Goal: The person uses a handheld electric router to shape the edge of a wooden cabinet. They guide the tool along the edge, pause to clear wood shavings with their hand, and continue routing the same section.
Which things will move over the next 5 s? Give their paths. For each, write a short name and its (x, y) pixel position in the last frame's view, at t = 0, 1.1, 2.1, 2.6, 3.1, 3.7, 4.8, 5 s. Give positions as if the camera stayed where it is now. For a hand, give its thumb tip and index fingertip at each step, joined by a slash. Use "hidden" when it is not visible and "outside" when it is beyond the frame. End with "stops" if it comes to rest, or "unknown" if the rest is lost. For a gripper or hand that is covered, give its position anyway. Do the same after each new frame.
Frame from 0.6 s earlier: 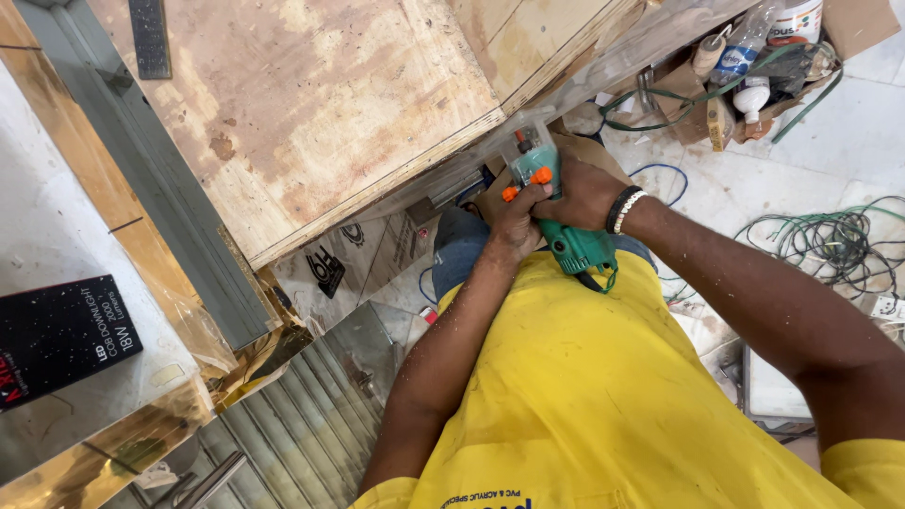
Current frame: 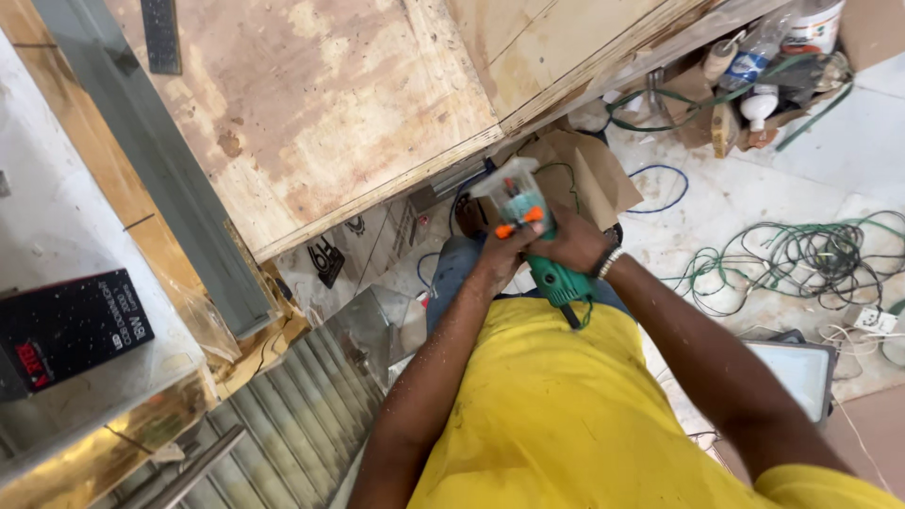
green handheld electric router: (539, 238) (726, 212) (656, 224) (676, 141) (675, 142) (664, 145) (693, 145) (687, 143)
left hand: (530, 225)/(529, 214) (486, 117)/(507, 109) (486, 89)/(529, 100) (662, 123)/(668, 110) (665, 125)/(666, 99) (651, 135)/(651, 108) (689, 120)/(691, 106) (682, 119)/(685, 105)
right hand: (527, 248)/(531, 208) (712, 213)/(717, 185) (638, 226)/(655, 184) (661, 155)/(680, 85) (657, 146)/(682, 62) (651, 153)/(676, 71) (678, 155)/(698, 97) (670, 151)/(695, 95)

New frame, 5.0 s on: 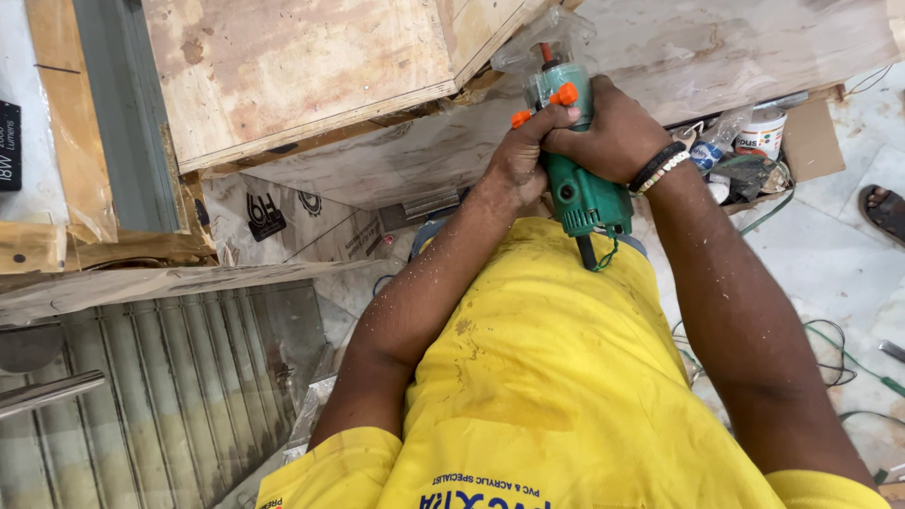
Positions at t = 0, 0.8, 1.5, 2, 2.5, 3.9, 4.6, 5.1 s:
green handheld electric router: (574, 143) (567, 146) (560, 150) (555, 154) (555, 156) (542, 210) (640, 283) (624, 278)
left hand: (567, 112)/(577, 105) (562, 117)/(574, 109) (554, 123)/(568, 117) (550, 126)/(562, 122) (549, 131)/(560, 125) (549, 173)/(558, 170) (521, 134)/(534, 133) (533, 131)/(540, 127)
right hand: (551, 140)/(589, 98) (543, 144)/(584, 104) (537, 149)/(582, 111) (532, 150)/(574, 113) (531, 153)/(577, 119) (537, 194)/(571, 180) (641, 277)/(638, 268) (623, 274)/(625, 264)

